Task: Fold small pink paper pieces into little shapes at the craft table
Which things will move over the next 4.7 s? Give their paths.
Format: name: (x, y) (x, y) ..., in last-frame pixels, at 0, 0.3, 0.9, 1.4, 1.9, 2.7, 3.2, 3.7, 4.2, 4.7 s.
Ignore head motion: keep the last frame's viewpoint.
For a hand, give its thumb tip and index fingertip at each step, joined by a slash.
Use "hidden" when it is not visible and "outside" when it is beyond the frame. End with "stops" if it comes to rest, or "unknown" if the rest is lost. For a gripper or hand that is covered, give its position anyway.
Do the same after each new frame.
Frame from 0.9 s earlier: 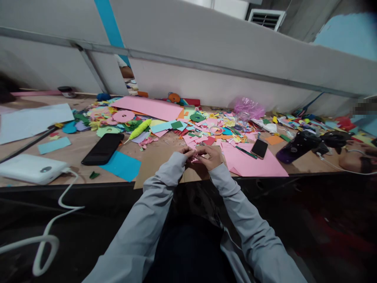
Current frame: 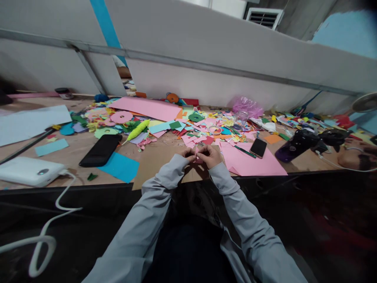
right hand: (197, 153)/(200, 151) (196, 154)/(198, 152) (197, 152)/(200, 155) (196, 153)/(197, 156) (194, 155)/(197, 159) (195, 156)/(193, 154) (194, 156)/(193, 157) (195, 155)/(196, 154) (195, 154)/(199, 152) (194, 154)/(200, 154)

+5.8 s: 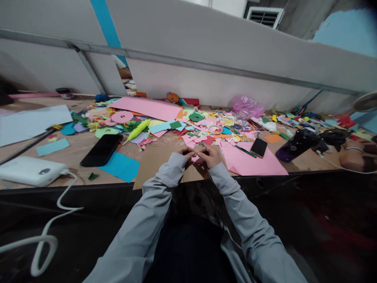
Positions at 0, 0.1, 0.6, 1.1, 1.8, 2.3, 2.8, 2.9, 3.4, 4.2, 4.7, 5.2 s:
small folded pink paper piece: (195, 158) (194, 158) (195, 159) (195, 157) (194, 143) (185, 138) (186, 139) stops
left hand: (198, 151)/(195, 152) (197, 151)/(194, 151) (197, 151)/(194, 152) (198, 151)/(195, 152) (195, 142)/(191, 145) (187, 136)/(185, 141) (187, 137)/(186, 142) (187, 136)/(187, 143) (190, 140)/(188, 144) stops
right hand: (196, 152)/(199, 154) (196, 152)/(198, 153) (197, 154)/(200, 155) (197, 153)/(199, 154) (196, 143)/(198, 144) (187, 137)/(186, 137) (187, 136)/(189, 140) (188, 136)/(190, 139) (188, 137)/(189, 139) (189, 138)/(190, 142) (189, 138)/(189, 142) (188, 141)/(189, 145)

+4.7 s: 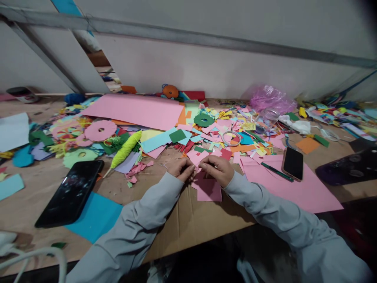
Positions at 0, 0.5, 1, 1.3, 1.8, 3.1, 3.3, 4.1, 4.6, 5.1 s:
small metal snips: hidden hidden hidden hidden hidden (222, 165) (225, 149) (208, 165) (205, 166) (204, 167)
right hand: (200, 166)/(200, 169) (199, 171)/(201, 174) (198, 170)/(195, 170) (201, 166)/(201, 167) (199, 167)/(202, 167) (232, 168)/(227, 166) (229, 156)/(225, 155) (208, 170)/(205, 165) (208, 170)/(205, 167) (208, 170)/(205, 169)

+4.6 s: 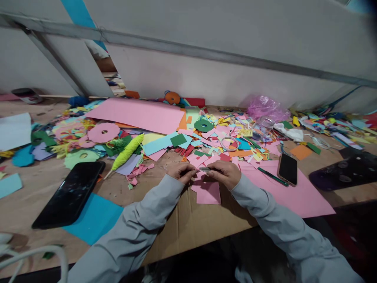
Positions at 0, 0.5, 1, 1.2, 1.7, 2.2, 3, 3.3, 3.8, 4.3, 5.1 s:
small folded pink paper piece: (197, 171) (198, 171) (198, 172) (198, 172) (198, 172) (199, 171) (200, 174) (200, 174) (202, 174) (201, 174) (165, 153)
small metal snips: (204, 169) (204, 170) (204, 172) (204, 172) (204, 171) (206, 170) (203, 169) (203, 167) (204, 166) (202, 167) (213, 166)
left hand: (198, 170)/(197, 173) (199, 172)/(197, 174) (199, 172)/(197, 175) (199, 172)/(197, 174) (199, 172)/(198, 175) (199, 172)/(199, 174) (200, 174)/(200, 175) (200, 175)/(200, 177) (201, 174)/(200, 177) (201, 172)/(200, 177) (165, 156)/(166, 158)
right hand: (208, 173)/(205, 170) (207, 173)/(204, 172) (207, 174)/(203, 173) (207, 174)/(204, 173) (207, 174)/(203, 173) (208, 172)/(204, 172) (205, 173)/(205, 174) (205, 174)/(205, 176) (205, 174)/(205, 177) (205, 176)/(204, 178) (220, 160)/(220, 160)

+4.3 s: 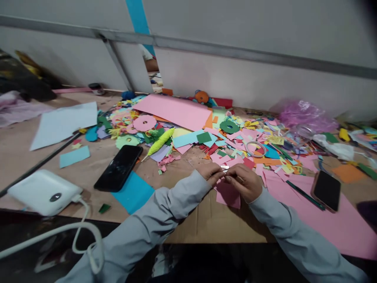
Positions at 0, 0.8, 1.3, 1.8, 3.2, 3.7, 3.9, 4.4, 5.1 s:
small folded pink paper piece: (224, 175) (194, 148) hidden hidden hidden hidden hidden hidden hidden
small metal snips: (226, 168) (236, 169) (238, 170) hidden hidden hidden hidden hidden hidden
pink paper square: (229, 196) (229, 196) (227, 191) (231, 185) (222, 160) (224, 163) (225, 163) stops
left hand: (224, 173)/(222, 177) (194, 150)/(194, 153) unknown
right hand: (229, 177)/(227, 179) (246, 164)/(245, 164) (236, 197)/(228, 188) (241, 175)/(231, 176) (228, 174)/(225, 171) (228, 168)/(231, 171) (229, 168)/(231, 171) (228, 169)/(231, 162) (227, 171)/(224, 168)

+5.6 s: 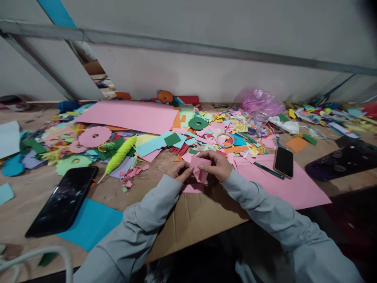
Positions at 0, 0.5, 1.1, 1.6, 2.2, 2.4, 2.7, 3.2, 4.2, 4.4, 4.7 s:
pink paper square: (200, 168) (200, 175) (201, 175) (199, 171) (199, 163) (199, 163) (200, 163) (200, 162) (197, 158) stops
left hand: (197, 168)/(192, 171) (197, 169)/(194, 175) (197, 169)/(194, 175) (194, 166)/(193, 172) (191, 162)/(192, 173) (191, 164)/(192, 175) (194, 165)/(192, 172) (196, 167)/(193, 174) (193, 164)/(191, 170) stops
right hand: (197, 168)/(197, 159) (204, 169)/(199, 167) (207, 168)/(199, 169) (202, 165)/(197, 158) (198, 166)/(199, 164) (197, 166)/(199, 165) (198, 166)/(197, 163) (197, 166)/(199, 164) (197, 166)/(203, 167) stops

